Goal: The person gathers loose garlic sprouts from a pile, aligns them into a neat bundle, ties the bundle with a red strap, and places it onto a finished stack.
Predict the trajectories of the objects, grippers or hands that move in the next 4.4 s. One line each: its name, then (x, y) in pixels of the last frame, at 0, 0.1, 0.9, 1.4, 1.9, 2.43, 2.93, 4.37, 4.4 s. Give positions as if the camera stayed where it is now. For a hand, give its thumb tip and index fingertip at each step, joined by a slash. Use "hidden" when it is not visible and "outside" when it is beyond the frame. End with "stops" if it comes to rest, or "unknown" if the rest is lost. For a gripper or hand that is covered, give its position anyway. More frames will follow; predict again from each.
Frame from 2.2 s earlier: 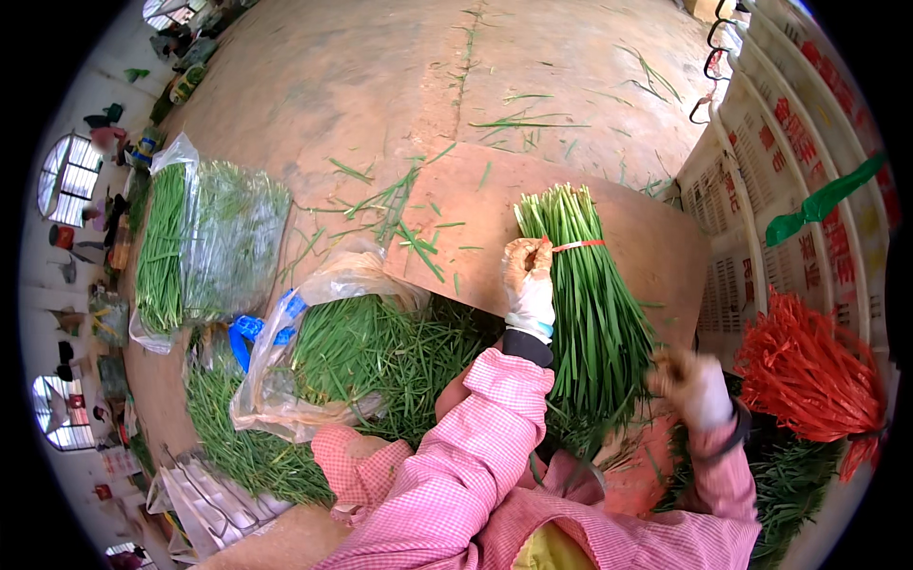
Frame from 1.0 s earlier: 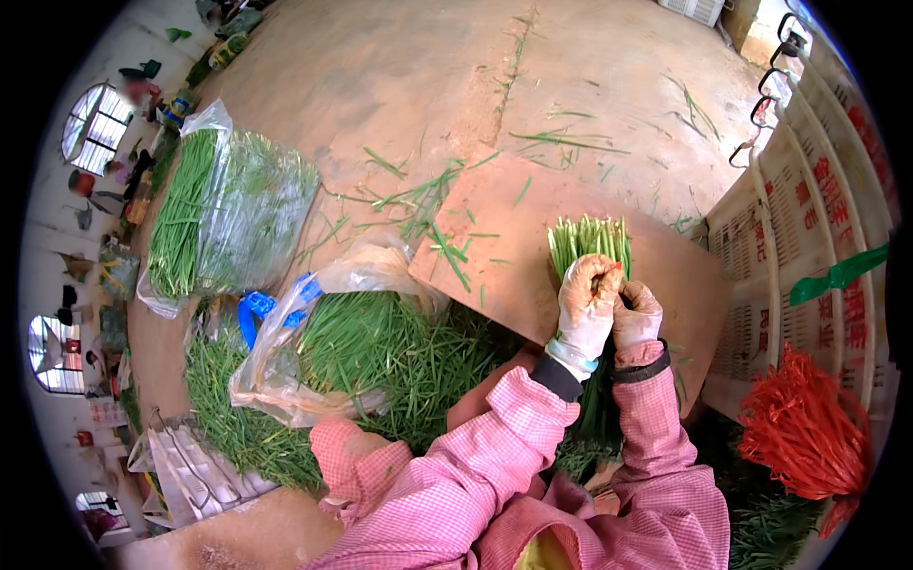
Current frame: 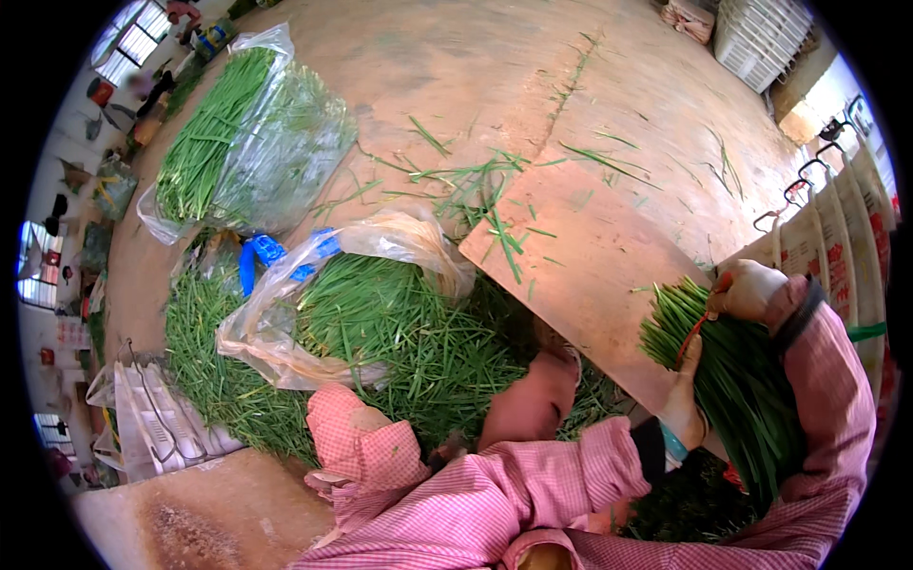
tied bundle of garlic sprouts: (725, 378) (710, 375) (657, 311) (650, 320) (655, 317) (656, 320) (656, 324) (640, 309) (648, 307)
red plastic strap: (693, 332) (677, 342) (614, 316) (608, 341) (607, 252) (590, 322) (585, 333) stops
left hand: (693, 342)/(720, 340) (697, 352)/(724, 349) (601, 340)/(616, 252) (589, 321)/(598, 288) (585, 335)/(583, 315) (588, 358)/(600, 302) (586, 360)/(600, 306) (584, 355)/(584, 299) (594, 358)/(593, 304)
right hand: (711, 311)/(715, 305) (697, 320)/(707, 310) (612, 338)/(617, 326) (609, 353)/(595, 364) (608, 253)/(602, 264) (729, 354)/(723, 348) (733, 369)/(726, 361) (738, 396)/(730, 380) (709, 403)/(706, 384)

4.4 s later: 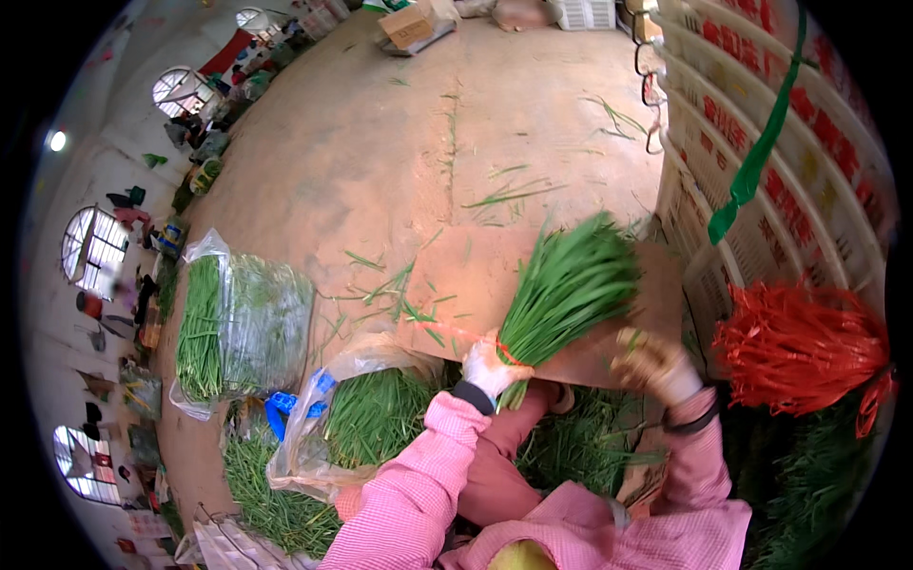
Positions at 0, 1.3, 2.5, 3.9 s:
tied bundle of garlic sprouts: (556, 302) (459, 435) (462, 466) (470, 435)
red plastic strap: (508, 353) (488, 532) (488, 565) (483, 521)
left hand: (530, 371)/(507, 329) (448, 464)/(444, 423) (457, 504)/(456, 458) (467, 472)/(460, 436)
right hand: (639, 350)/(632, 334) (523, 480)/(517, 447) (637, 304)/(657, 279) (495, 472)/(506, 429)

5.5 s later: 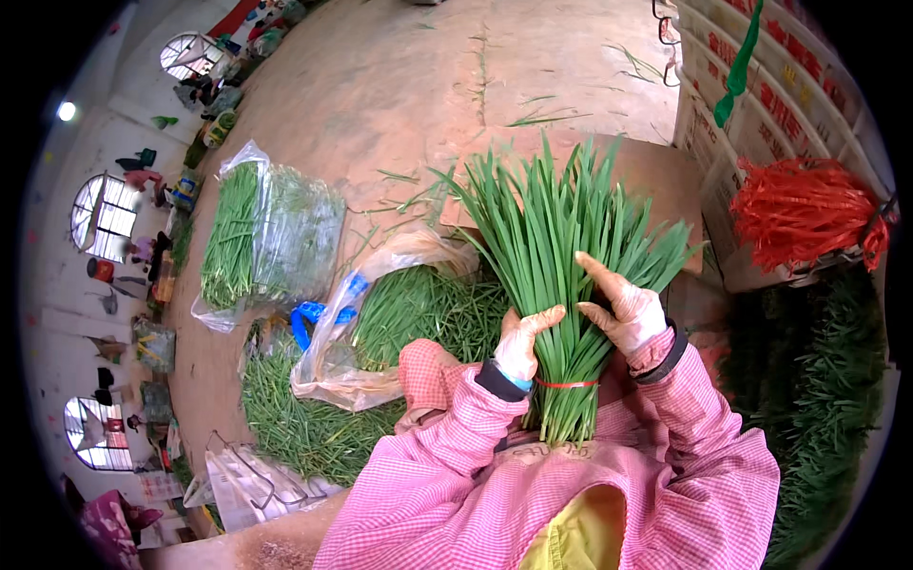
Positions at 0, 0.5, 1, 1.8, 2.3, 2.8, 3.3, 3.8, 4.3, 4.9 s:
tied bundle of garlic sprouts: (566, 292) (560, 296) (566, 286) (577, 288) (588, 287) (574, 285) (620, 267) (658, 374) hidden (770, 521)
red plastic strap: (566, 385) (565, 387) (570, 388) (582, 389) (585, 391) (576, 385) (619, 352) (619, 433) hidden (799, 526)
left hand: (554, 315)/(563, 298) (556, 318)/(561, 298) (570, 315)/(563, 294) (585, 317)/(578, 295) (594, 320)/(587, 296) (573, 310)/(564, 286) (589, 304)/(598, 277) (683, 385)/(676, 386) (633, 181)/(651, 201) (481, 141)/(492, 146)
right hand: (589, 306)/(590, 257) (620, 268)/(619, 275) (688, 184)/(691, 138) (660, 121)/(650, 106) (646, 147)/(643, 128) (710, 167)/(754, 122) (647, 349)/(629, 324) (666, 443)/(707, 409) unknown

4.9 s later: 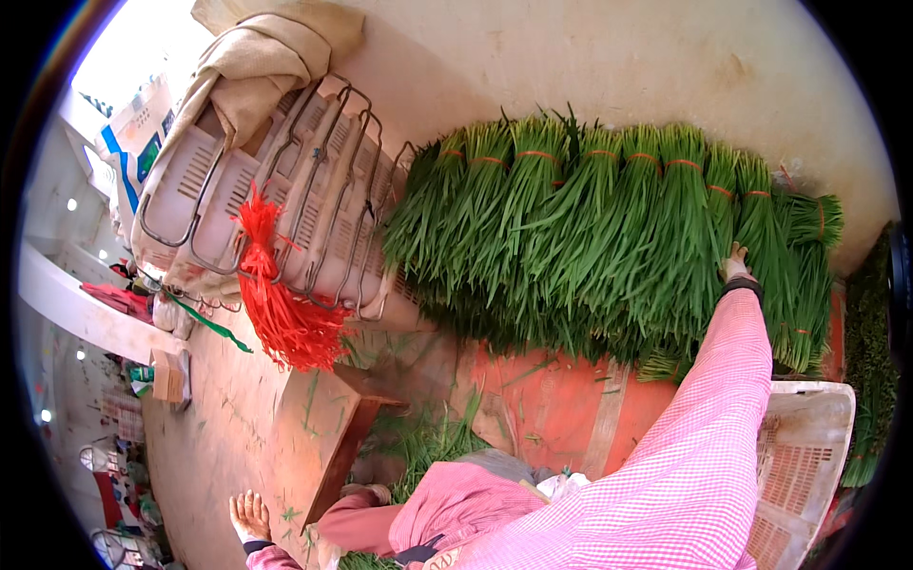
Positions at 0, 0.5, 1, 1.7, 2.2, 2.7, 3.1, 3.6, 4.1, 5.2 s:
tied bundle of garlic sprouts: (713, 242) (641, 212) (641, 212) hidden hidden hidden hidden hidden hidden hidden
red plastic strap: hidden hidden hidden (373, 393) (315, 430) stops
left hand: (232, 495)/(244, 487) (260, 537)/(268, 529) outside outside outside outside outside outside outside outside
right hand: (730, 265)/(737, 249) (599, 303)/(595, 287) (401, 367)/(404, 364) (353, 407)/(360, 408) (304, 468)/(316, 472) (344, 541)/(340, 540) outside outside outside outside

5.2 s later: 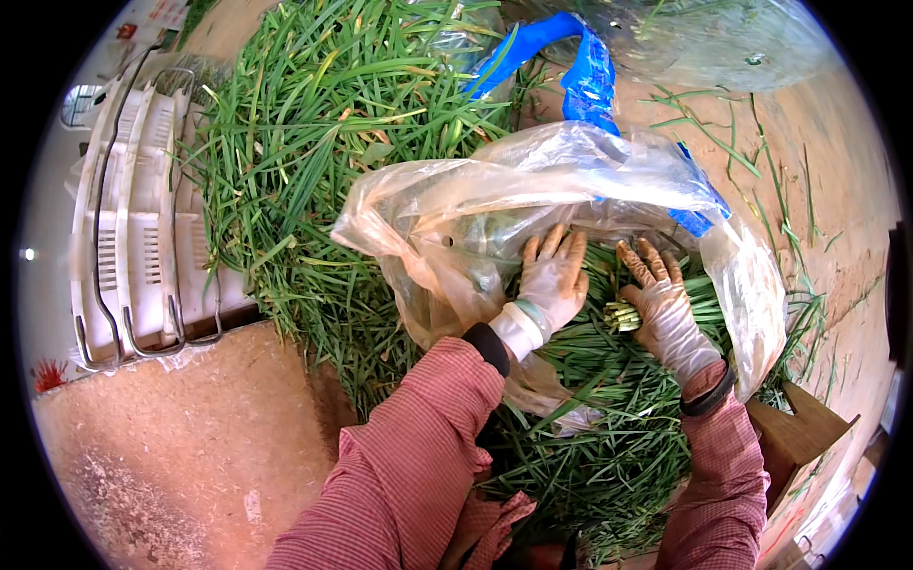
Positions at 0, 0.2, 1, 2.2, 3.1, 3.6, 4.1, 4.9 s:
handful of loose garlic sprouts: (645, 313) (637, 319) (645, 265) outside outside outside outside outside
left hand: (574, 276)/(585, 233) (569, 288)/(579, 240) (593, 305)/(589, 283) outside/(757, 544) outside outside outside outside
right hand: (635, 317)/(624, 294) (616, 328)/(597, 307) (618, 272)/(617, 253) unknown

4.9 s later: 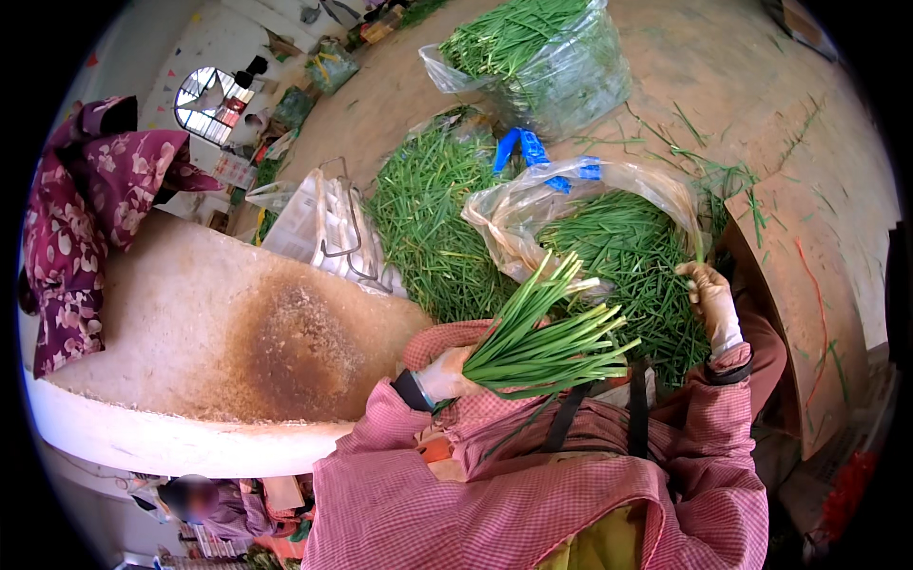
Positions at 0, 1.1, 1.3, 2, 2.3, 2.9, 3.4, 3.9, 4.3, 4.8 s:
handful of loose garlic sprouts: (528, 349) (517, 374) (519, 377) (531, 382) (525, 371) (500, 345) (581, 384) (566, 391) (555, 389) (548, 390)
left hand: (494, 383)/(506, 352) (491, 435)/(516, 405) (491, 444)/(518, 419) (505, 448)/(529, 416) (507, 441)/(525, 407) (478, 409)/(493, 365) (525, 451)/(531, 395) (543, 438)/(571, 403) (546, 436)/(563, 406) (550, 430)/(555, 403)
right hand: (690, 264)/(678, 270) (615, 308)/(612, 292) (609, 316)/(599, 320) (585, 320)/(575, 310) (689, 241)/(684, 239) (704, 261)/(718, 251) (577, 314)/(538, 323) (639, 301)/(622, 306) (580, 356)/(575, 343) (566, 384)/(588, 345)

